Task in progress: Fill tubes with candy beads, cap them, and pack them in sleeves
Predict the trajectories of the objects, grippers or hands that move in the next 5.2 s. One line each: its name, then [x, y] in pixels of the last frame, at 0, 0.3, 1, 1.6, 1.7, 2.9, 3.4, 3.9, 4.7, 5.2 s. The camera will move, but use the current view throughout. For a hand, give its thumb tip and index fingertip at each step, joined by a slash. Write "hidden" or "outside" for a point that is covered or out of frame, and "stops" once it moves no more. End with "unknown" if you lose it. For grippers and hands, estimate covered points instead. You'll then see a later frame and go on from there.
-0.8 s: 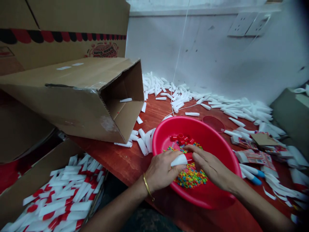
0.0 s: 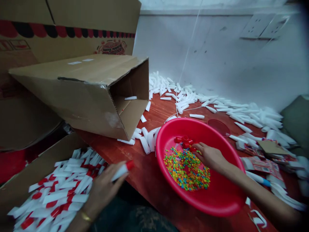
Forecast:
white plastic tube: [145, 145] [145, 145] [148, 144] [182, 159] [183, 160] [153, 170] hidden hidden hidden hidden
red cap: hidden hidden [184, 159] [195, 158] [194, 161] [163, 166] hidden hidden hidden hidden
white plastic tube: hidden hidden hidden hidden hidden [147, 133] [147, 133] [151, 137] [177, 150] [181, 156]
right hand: [193, 151]/[191, 150] [188, 144]/[185, 143] [179, 169]/[177, 162] [194, 163]/[190, 153] [195, 165]/[189, 154] [194, 150]/[189, 148] [188, 158]/[194, 162] [192, 169]/[189, 167] [191, 165]/[188, 158] [195, 166]/[190, 158]

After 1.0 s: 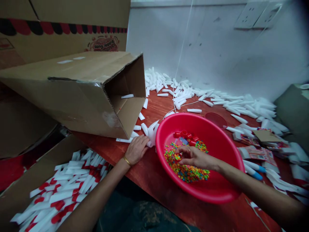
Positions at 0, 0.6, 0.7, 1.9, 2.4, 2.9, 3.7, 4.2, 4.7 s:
white plastic tube: [147, 142] [181, 153] [182, 154] [154, 166] hidden hidden hidden hidden hidden
red cap: [184, 153] [194, 152] [194, 154] [164, 162] hidden hidden hidden hidden hidden
white plastic tube: hidden hidden hidden [146, 130] [146, 130] [150, 134] [177, 145] [181, 151] [174, 144]
left hand: [147, 146]/[150, 140] [183, 158]/[185, 148] [184, 159]/[187, 149] [158, 169]/[159, 156] [75, 195]/[73, 190] [148, 141]/[155, 138] [177, 152]/[178, 141] [181, 157]/[181, 146] [176, 148]/[176, 142]
right hand: [179, 163]/[177, 157] [194, 156]/[189, 147] [195, 158]/[189, 148] [193, 144]/[188, 142] [188, 152]/[193, 155] [192, 162]/[189, 161] [191, 158]/[187, 152] [195, 159]/[190, 152] [179, 168]/[176, 167]

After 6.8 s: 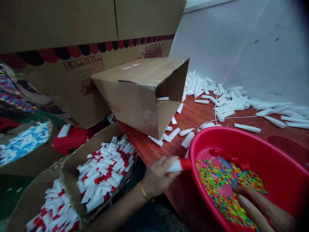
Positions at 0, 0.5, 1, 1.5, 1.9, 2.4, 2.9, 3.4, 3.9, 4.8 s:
white plastic tube: hidden hidden hidden hidden hidden [159, 155] [198, 168] [212, 170] [206, 165] [226, 182]
red cap: hidden hidden hidden hidden hidden hidden [227, 175] [231, 176] [219, 179] [246, 187]
left hand: [179, 172]/[177, 157] [141, 167]/[143, 155] [183, 141]/[180, 127] [181, 150]/[187, 143] [182, 148]/[185, 138] [160, 158]/[160, 148] [198, 175]/[202, 160] [212, 176]/[218, 163] [209, 171]/[212, 159] [232, 192]/[234, 177]

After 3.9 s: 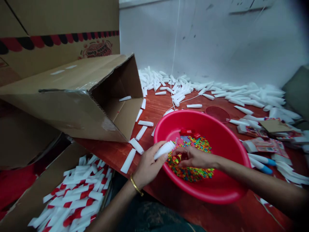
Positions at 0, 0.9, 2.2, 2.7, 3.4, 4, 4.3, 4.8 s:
white plastic tube: [164, 150] [179, 157] hidden hidden hidden hidden hidden hidden
red cap: [179, 155] [191, 154] hidden hidden hidden hidden hidden hidden
white plastic tube: [128, 160] [128, 160] [128, 160] [129, 159] [174, 156] [179, 156] [181, 159] [149, 165]
red cap: hidden hidden hidden hidden [189, 150] [190, 153] [191, 157] [162, 156]
left hand: [166, 154]/[168, 142] [183, 163]/[184, 150] [69, 206]/[62, 204] [133, 160]/[130, 156] [176, 161]/[176, 149] [183, 160]/[181, 149] [182, 163]/[183, 151] [155, 166]/[153, 152]
right hand: [179, 168]/[174, 161] [186, 143]/[195, 166] [183, 136]/[181, 138] [180, 170]/[178, 170] [188, 155]/[182, 146] [189, 144]/[189, 158] [188, 152]/[200, 168] [184, 138]/[195, 149]

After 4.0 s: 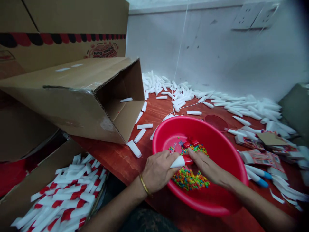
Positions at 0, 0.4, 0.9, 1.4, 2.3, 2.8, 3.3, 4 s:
white plastic tube: [177, 162] [179, 166] [147, 169] hidden hidden hidden hidden hidden
red cap: [188, 160] [188, 165] [160, 161] hidden hidden hidden hidden hidden
white plastic tube: [134, 149] [134, 149] [134, 149] [134, 149] [139, 152] [153, 159] [172, 166] [173, 166]
left hand: [181, 167]/[179, 155] [179, 170]/[181, 158] [152, 171]/[151, 156] unknown
right hand: [188, 151]/[187, 165] [186, 160]/[197, 176] [183, 144]/[193, 156] [174, 139]/[182, 140] [174, 161]/[172, 161] [180, 181]/[172, 174] [183, 169]/[177, 159] [186, 167]/[180, 156]

